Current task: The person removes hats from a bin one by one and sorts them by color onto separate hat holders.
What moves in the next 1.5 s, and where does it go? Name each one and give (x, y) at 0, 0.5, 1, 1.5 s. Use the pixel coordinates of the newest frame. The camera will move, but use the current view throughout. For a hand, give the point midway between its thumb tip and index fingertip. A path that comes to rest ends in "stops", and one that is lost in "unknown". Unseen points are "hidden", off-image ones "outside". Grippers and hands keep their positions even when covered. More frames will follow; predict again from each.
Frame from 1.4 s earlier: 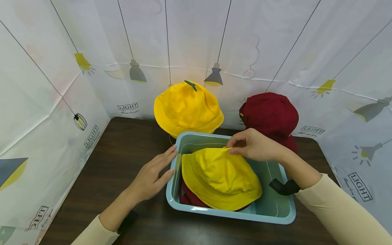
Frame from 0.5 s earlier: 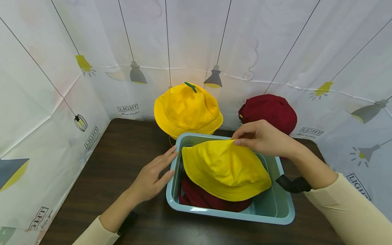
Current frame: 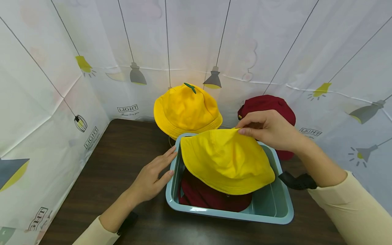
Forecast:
plain yellow bucket hat: (227, 160) (230, 149) (232, 131) (233, 111)
right hand: (242, 132) (245, 118) (252, 100) (258, 69)

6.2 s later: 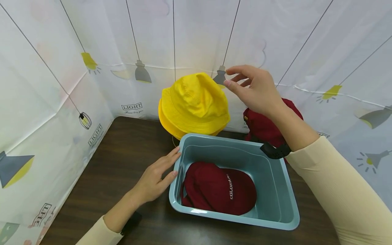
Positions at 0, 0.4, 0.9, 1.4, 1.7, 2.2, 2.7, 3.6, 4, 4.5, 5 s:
right hand: (229, 79) (230, 95) (227, 118) (222, 137) (219, 146) (213, 161) (213, 170) (211, 179) (212, 180) stops

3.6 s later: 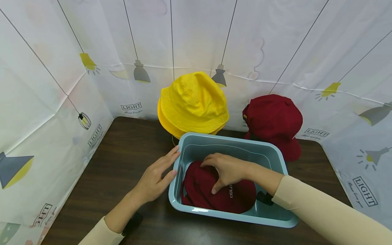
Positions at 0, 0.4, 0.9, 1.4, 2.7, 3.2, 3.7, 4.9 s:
maroon baseball cap with white lettering: (219, 188) (219, 188) (220, 188) (220, 188) (221, 186) (222, 184) (222, 179) (231, 158)
right hand: (210, 178) (212, 178) (212, 181) (213, 179) (224, 174) (228, 170) (233, 163) (251, 140)

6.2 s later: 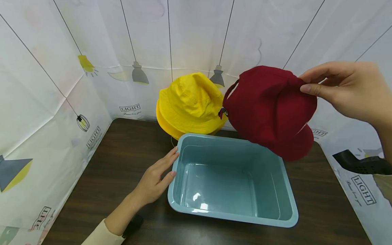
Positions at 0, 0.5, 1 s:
maroon baseball cap with white lettering: (271, 111) (284, 101) (292, 99)
right hand: (306, 84) (319, 72) (325, 67)

